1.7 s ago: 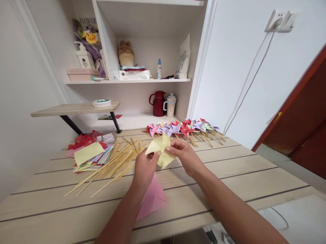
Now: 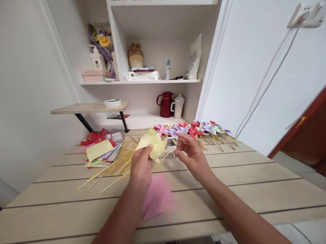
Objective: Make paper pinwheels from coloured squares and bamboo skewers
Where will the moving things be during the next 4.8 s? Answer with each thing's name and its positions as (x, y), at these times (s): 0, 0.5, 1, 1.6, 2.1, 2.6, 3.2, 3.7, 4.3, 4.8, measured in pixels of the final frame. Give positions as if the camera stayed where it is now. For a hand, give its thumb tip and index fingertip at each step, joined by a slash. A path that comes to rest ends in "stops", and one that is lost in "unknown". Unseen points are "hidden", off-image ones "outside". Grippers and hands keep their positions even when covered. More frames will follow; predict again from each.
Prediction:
yellow folded pinwheel paper: (153, 144) (159, 147) (157, 147) (159, 148) (157, 146) (163, 147) (163, 147) (164, 147) (161, 146) (161, 147)
left hand: (155, 144)/(154, 145) (160, 146)/(160, 146) (159, 146)/(159, 146) (162, 147)/(161, 146) (158, 146)/(157, 144) (166, 150)/(164, 151) (165, 148)/(165, 148) (167, 149)/(165, 144) (163, 147)/(163, 145) (163, 148)/(162, 145)
right hand: (174, 151)/(175, 135) (168, 154)/(173, 158) (166, 158)/(164, 150) (170, 153)/(171, 153) (171, 153)/(176, 134) (168, 159)/(165, 154) (167, 158)/(167, 159) (170, 154)/(171, 158) (170, 153)/(171, 155) (172, 152)/(171, 151)

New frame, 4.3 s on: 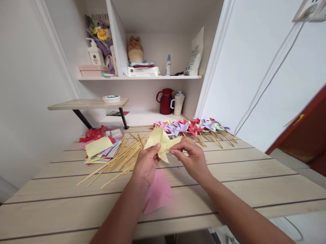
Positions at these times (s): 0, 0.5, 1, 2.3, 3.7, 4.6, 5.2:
right hand: (171, 149)/(171, 151) (172, 148)/(171, 147) (173, 147)/(174, 152) (172, 149)/(172, 138) (171, 149)/(171, 152) (169, 151)/(171, 156) (168, 152)/(169, 155)

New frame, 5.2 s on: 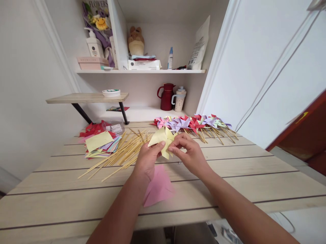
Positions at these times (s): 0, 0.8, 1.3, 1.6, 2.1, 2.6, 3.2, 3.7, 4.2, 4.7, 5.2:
yellow folded pinwheel paper: (163, 140) (163, 141) (164, 142) (164, 141) (160, 142) (157, 140) (159, 139) (159, 138) (163, 142) (156, 136) (162, 140)
left hand: (167, 141)/(164, 138) (167, 142)/(164, 138) (167, 142)/(164, 137) (166, 142)/(163, 138) (160, 143)/(157, 140) (158, 141)/(155, 139) (160, 142)/(157, 138) (161, 141)/(158, 136) (167, 143)/(163, 139) (156, 138)/(155, 134) (162, 142)/(160, 136)
right hand: (168, 147)/(170, 150) (167, 150)/(169, 153) (173, 143)/(172, 140) (174, 142)/(173, 137) (177, 140)/(175, 134) (173, 144)/(168, 138) (171, 145)/(166, 144) (168, 147)/(168, 148) (170, 143)/(172, 147) (177, 138)/(175, 132) (171, 143)/(174, 148)

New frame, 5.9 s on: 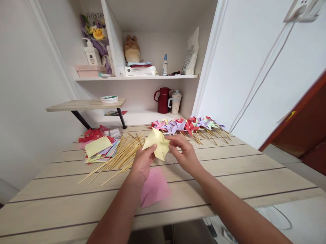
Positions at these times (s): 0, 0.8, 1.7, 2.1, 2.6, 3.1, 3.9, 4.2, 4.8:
left hand: (158, 145)/(155, 140) (156, 145)/(154, 140) (161, 146)/(159, 143) (162, 146)/(160, 143) (162, 147)/(160, 149) (161, 146)/(160, 147) (152, 143)/(151, 140) (155, 145)/(155, 140) (158, 146)/(159, 144)
right hand: (171, 146)/(165, 139) (163, 152)/(160, 148) (166, 148)/(167, 152) (167, 146)/(168, 149) (161, 158)/(163, 161) (161, 160)/(160, 164) (165, 150)/(163, 144) (167, 149)/(163, 146) (167, 146)/(167, 148)

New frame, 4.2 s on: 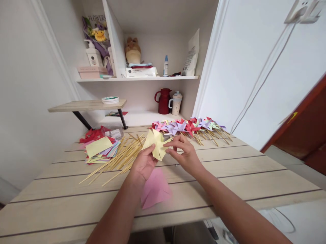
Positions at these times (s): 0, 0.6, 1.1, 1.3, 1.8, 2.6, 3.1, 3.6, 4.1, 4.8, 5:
yellow folded pinwheel paper: (156, 144) (158, 145) (154, 141) (158, 143) (161, 144) (163, 146) (165, 146) (167, 145) (179, 152) (179, 149) (171, 147)
left hand: (156, 145)/(156, 141) (159, 146)/(160, 144) (154, 143)/(154, 139) (159, 145)/(159, 142) (165, 145)/(163, 142) (168, 146)/(165, 143) (169, 147)/(166, 144) (168, 147)/(168, 147) (169, 152)/(174, 155) (170, 152)/(173, 156) (162, 150)/(169, 150)
right hand: (168, 149)/(164, 147) (168, 147)/(168, 148) (166, 151)/(163, 146) (166, 149)/(165, 150) (169, 146)/(172, 150) (170, 147)/(173, 151) (171, 148)/(174, 152) (172, 145)/(173, 146) (181, 142)/(183, 129) (176, 147)/(174, 131) (176, 147)/(171, 134)

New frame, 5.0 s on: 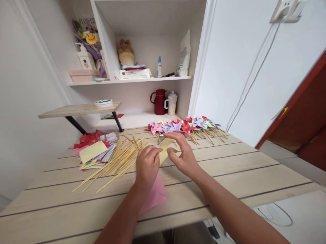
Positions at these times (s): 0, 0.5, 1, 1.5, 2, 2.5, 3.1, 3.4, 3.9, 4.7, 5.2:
yellow folded pinwheel paper: (165, 149) (160, 153) (167, 148) (165, 145) (166, 146) (166, 144) (163, 149) (164, 150) (163, 152) (161, 156) (160, 158)
left hand: (157, 152)/(164, 152) (158, 151)/(161, 151) (157, 146)/(160, 143) (158, 145)/(152, 138) (158, 145)/(164, 146) (160, 146)/(167, 152) (173, 174)/(176, 171) (173, 178)/(179, 174) (175, 182)/(179, 177) (179, 185)/(181, 178) (178, 185)/(179, 177)
right hand: (170, 149)/(164, 136) (160, 152)/(158, 146) (166, 147)/(167, 148) (169, 144)/(171, 145) (169, 145)/(171, 145) (168, 146)/(170, 148) (166, 148)/(168, 148) (167, 147)/(169, 148) (166, 149)/(167, 150) (163, 152)/(168, 155) (162, 155)/(165, 156)

